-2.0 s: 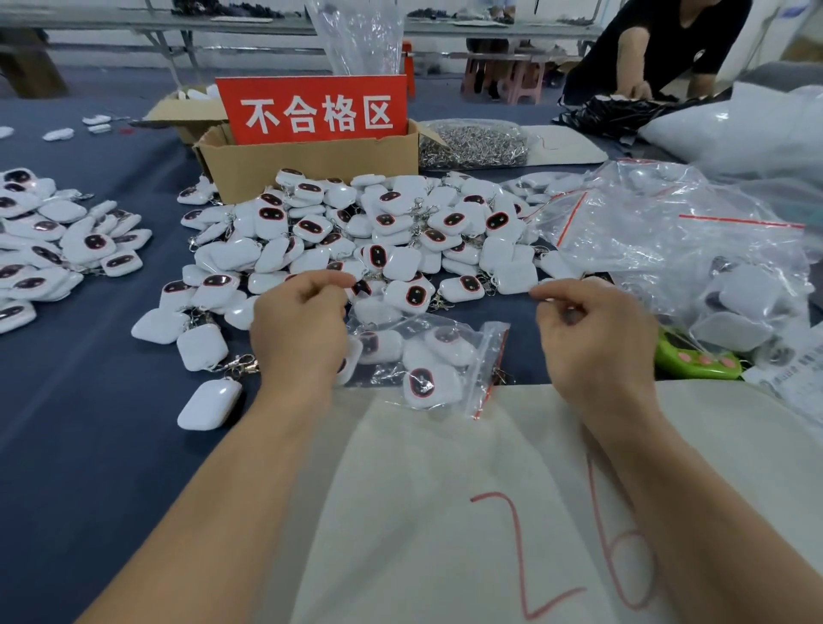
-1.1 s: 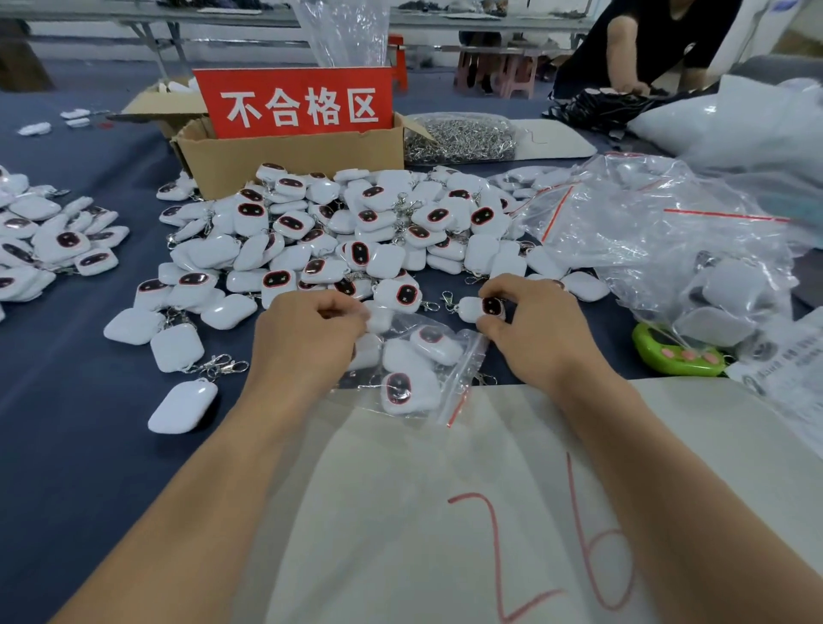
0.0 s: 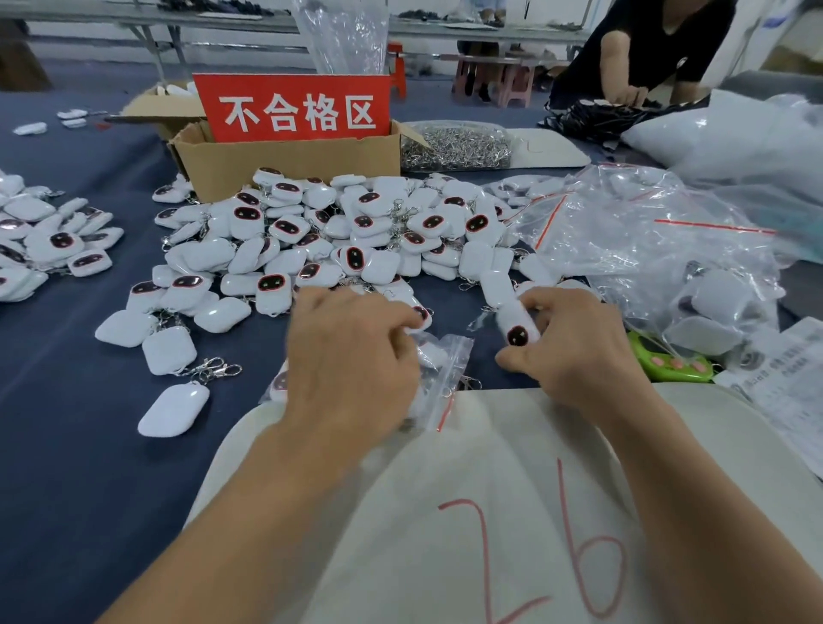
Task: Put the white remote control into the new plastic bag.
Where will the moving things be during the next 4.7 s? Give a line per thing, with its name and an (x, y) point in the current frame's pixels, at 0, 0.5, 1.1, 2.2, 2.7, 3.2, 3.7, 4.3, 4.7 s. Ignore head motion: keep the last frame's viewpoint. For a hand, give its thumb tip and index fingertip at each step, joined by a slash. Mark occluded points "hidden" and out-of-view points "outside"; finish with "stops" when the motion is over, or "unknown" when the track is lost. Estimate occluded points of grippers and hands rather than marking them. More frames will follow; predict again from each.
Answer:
small clear zip bag with red seal: (435, 373) (442, 380) (431, 397) (431, 392) (427, 388) (409, 388) (434, 381) (408, 364) (388, 363)
white keychain remote control: (517, 324) (483, 301) (452, 319) (446, 314) (447, 311) (425, 305) (473, 308) hidden hidden
left hand: (393, 336)/(413, 332) (421, 313)/(410, 243) (449, 326)/(462, 290) (429, 307)/(442, 278) (423, 318)/(431, 286) (396, 293)/(418, 284) (434, 336)/(402, 371) (414, 324)/(409, 355) (309, 274)/(331, 298)
right hand: (506, 354)/(517, 333) (482, 310)/(488, 304) (449, 314)/(439, 315) (438, 331)/(428, 309) (462, 316)/(448, 296) (450, 309)/(428, 282) (494, 294)/(481, 304) (426, 356)/(412, 355) (494, 310)/(463, 301)

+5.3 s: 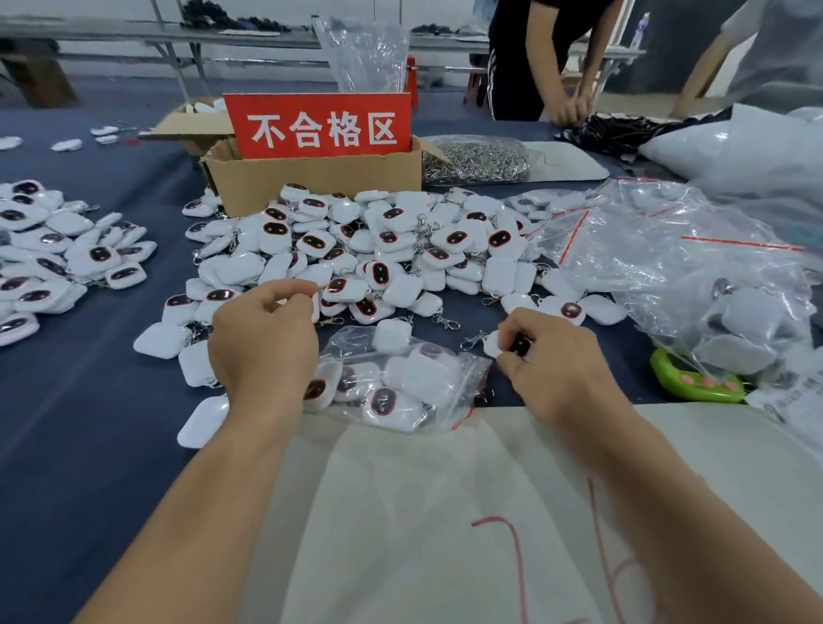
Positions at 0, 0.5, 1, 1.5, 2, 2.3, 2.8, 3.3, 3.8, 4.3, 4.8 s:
small clear zip bag with red seal: (399, 382) (424, 390) (422, 388) (417, 389) (413, 388) (449, 409) (448, 407) (446, 409) (444, 406) (459, 404) (454, 389)
white keychain remote control: (505, 344) (524, 335) (539, 322) (533, 324) (515, 334) (490, 338) (494, 342) (478, 336) (480, 335) (486, 335) (475, 327)
left hand: (300, 304)/(316, 265) (381, 366)/(409, 363) (328, 257)/(342, 301) (290, 251)/(346, 282) (327, 267)/(366, 293) (462, 321)/(474, 296) (464, 314)/(467, 302) (477, 320)/(457, 320) (467, 324)/(454, 313) (472, 340)/(479, 305) (448, 333)/(457, 289)
right hand: (506, 351)/(504, 347) (511, 344)/(505, 329) (515, 312)/(530, 302) (523, 327)/(548, 316) (499, 317)/(503, 312) (464, 335)/(456, 323) (481, 340)/(461, 329) (479, 368)/(448, 324) (479, 369)/(448, 319) (490, 348)/(489, 331) (473, 338)/(477, 321)

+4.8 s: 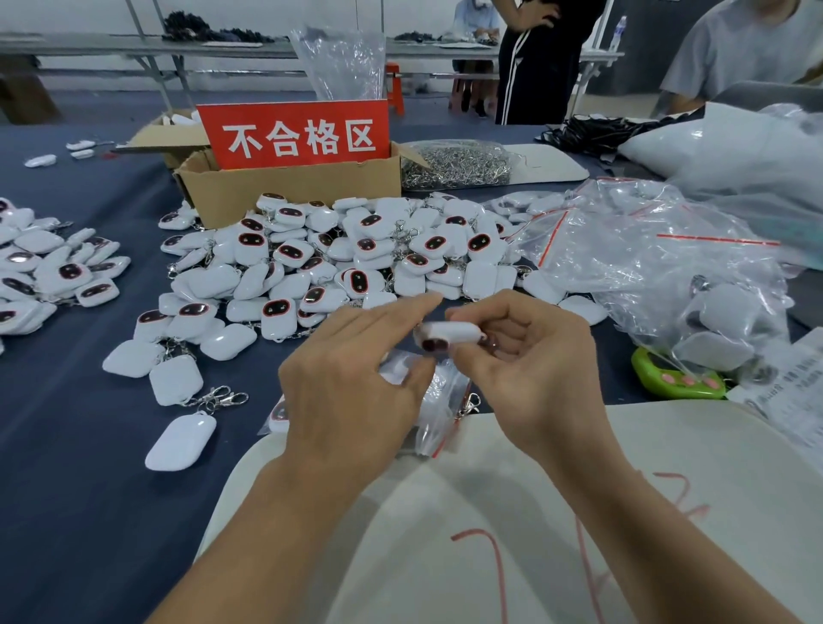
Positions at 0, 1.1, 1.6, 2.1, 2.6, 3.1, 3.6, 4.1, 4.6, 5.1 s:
small clear zip bag with red seal: (431, 399) (430, 383) (362, 310) (319, 372) (299, 381) (297, 383) (291, 382) stops
white keychain remote control: (447, 335) (451, 353) hidden hidden hidden hidden hidden hidden hidden hidden
white keychain remote control: (500, 310) (500, 310) (500, 310) (490, 332) (467, 339) (455, 348) (454, 343) (449, 341) (471, 343) (455, 332)
left hand: (424, 341)/(430, 296) (429, 355)/(405, 383) (300, 270)/(324, 312) (431, 372)/(405, 391) (445, 343)/(442, 324) (435, 338)/(453, 308) (436, 339)/(448, 313) (437, 334)/(444, 313) (449, 355)/(449, 327) (427, 362)/(438, 298)
right hand: (450, 345)/(451, 328) (459, 351)/(473, 373) (516, 332)/(498, 289) (471, 353)/(482, 320) (470, 336)/(440, 332) (454, 351)/(427, 342) (450, 360)/(422, 334) (441, 371)/(432, 331) (476, 350)/(466, 337) (447, 341)/(455, 320)

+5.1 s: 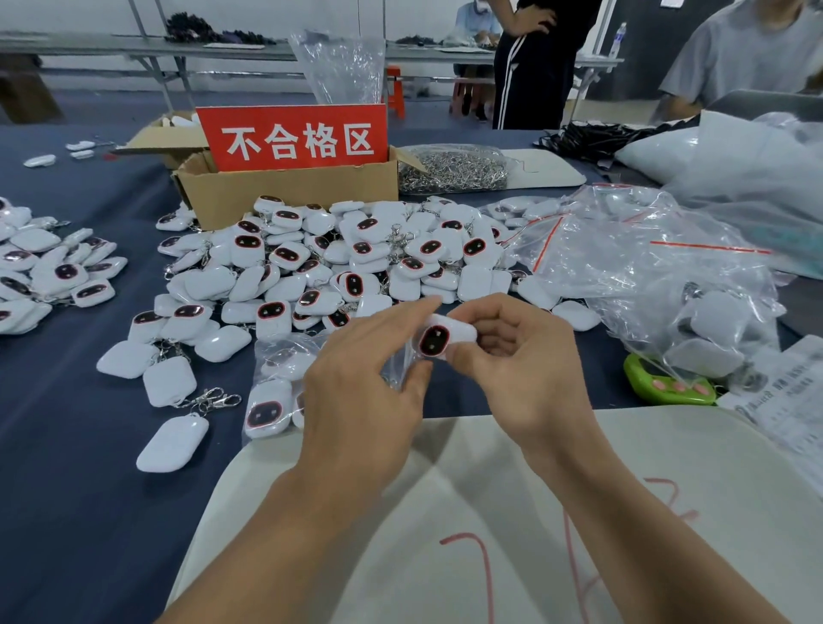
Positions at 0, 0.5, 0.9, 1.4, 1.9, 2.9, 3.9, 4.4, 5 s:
small clear zip bag with red seal: (280, 383) (278, 385) (278, 383) (280, 385) (362, 337) (293, 387) (267, 386) (277, 385) (263, 389)
white keychain remote control: (442, 337) (437, 333) (470, 320) (401, 324) hidden hidden hidden hidden hidden
white keychain remote control: (532, 317) (532, 317) (532, 317) (532, 317) (515, 328) (488, 344) (454, 343) (447, 347) (430, 346)
left hand: (419, 366)/(431, 303) (435, 324)/(435, 336) (414, 365)/(418, 313) (395, 345)/(405, 273) (315, 300)/(321, 242) (398, 400)/(416, 373) (426, 343)/(424, 331) (435, 345)/(454, 322) (431, 328)/(444, 323)
right hand: (439, 345)/(447, 324) (446, 346)/(430, 335) (480, 322)/(472, 319) (422, 371)/(396, 378) (499, 329)/(477, 304) (485, 347)/(473, 337) (456, 348)/(453, 332) (452, 351)/(431, 336) (429, 371)/(422, 333)

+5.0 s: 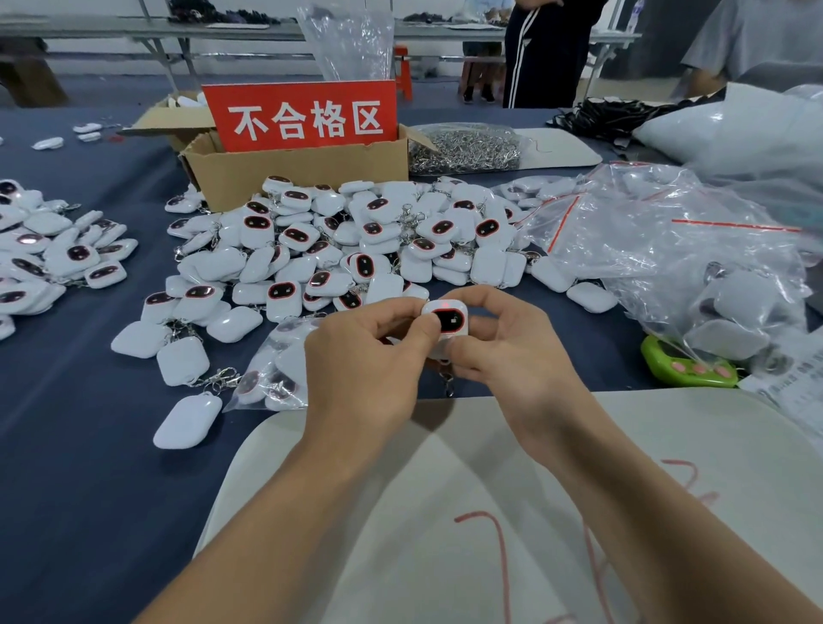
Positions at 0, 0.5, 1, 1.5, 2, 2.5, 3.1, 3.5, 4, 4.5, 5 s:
small clear zip bag with red seal: (276, 367) (284, 368) (275, 373) (280, 370) (275, 368) (264, 377) (363, 328) (353, 305) (278, 364) stops
white keychain remote control: (445, 324) (453, 332) (453, 329) (465, 321) (463, 318) (425, 338) hidden hidden hidden hidden hidden
white keychain remote control: hidden hidden hidden hidden hidden hidden hidden (405, 342) (445, 326) (448, 316) (435, 327)
left hand: (445, 307)/(459, 301) (442, 324)/(442, 289) (434, 328)/(449, 314) (438, 334)/(450, 303) (426, 360)/(417, 335) (396, 309)/(406, 313) (329, 260)/(357, 255) (303, 241)/(335, 230) (387, 371)/(424, 334) (431, 327)/(440, 330) (434, 310)/(456, 295)
right hand: (443, 350)/(435, 313) (461, 356)/(442, 323) (458, 317)/(430, 334) (454, 338)/(448, 322) (466, 322)/(477, 316) (428, 352)/(433, 348) (454, 325)/(435, 300) (408, 369)/(392, 340) (459, 323)/(446, 347) (446, 308)/(446, 321) (444, 336)/(431, 331)

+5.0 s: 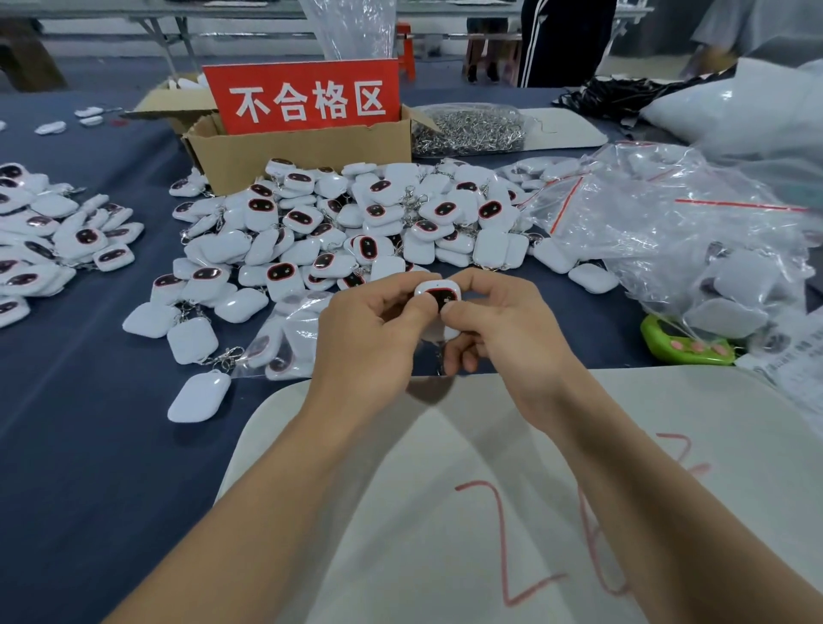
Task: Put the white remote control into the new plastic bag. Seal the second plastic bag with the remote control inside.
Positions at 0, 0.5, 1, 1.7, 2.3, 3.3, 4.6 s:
small clear zip bag with red seal: (289, 337) (286, 337) (283, 337) (281, 342) (289, 331) (387, 326) (459, 298)
white keychain remote control: (437, 306) (439, 304) (445, 292) (420, 275) (449, 305) hidden hidden
left hand: (436, 289)/(457, 274) (439, 290)/(452, 277) (432, 301)/(450, 284) (408, 270)/(413, 245) (404, 325)/(402, 318) (420, 381)/(431, 355) (401, 249)/(397, 239)
right hand: (446, 315)/(433, 310) (432, 333)/(427, 313) (454, 304)/(462, 293) (437, 292)/(420, 278) (467, 276)/(486, 332) (473, 320)/(445, 306) (520, 224)/(519, 236)

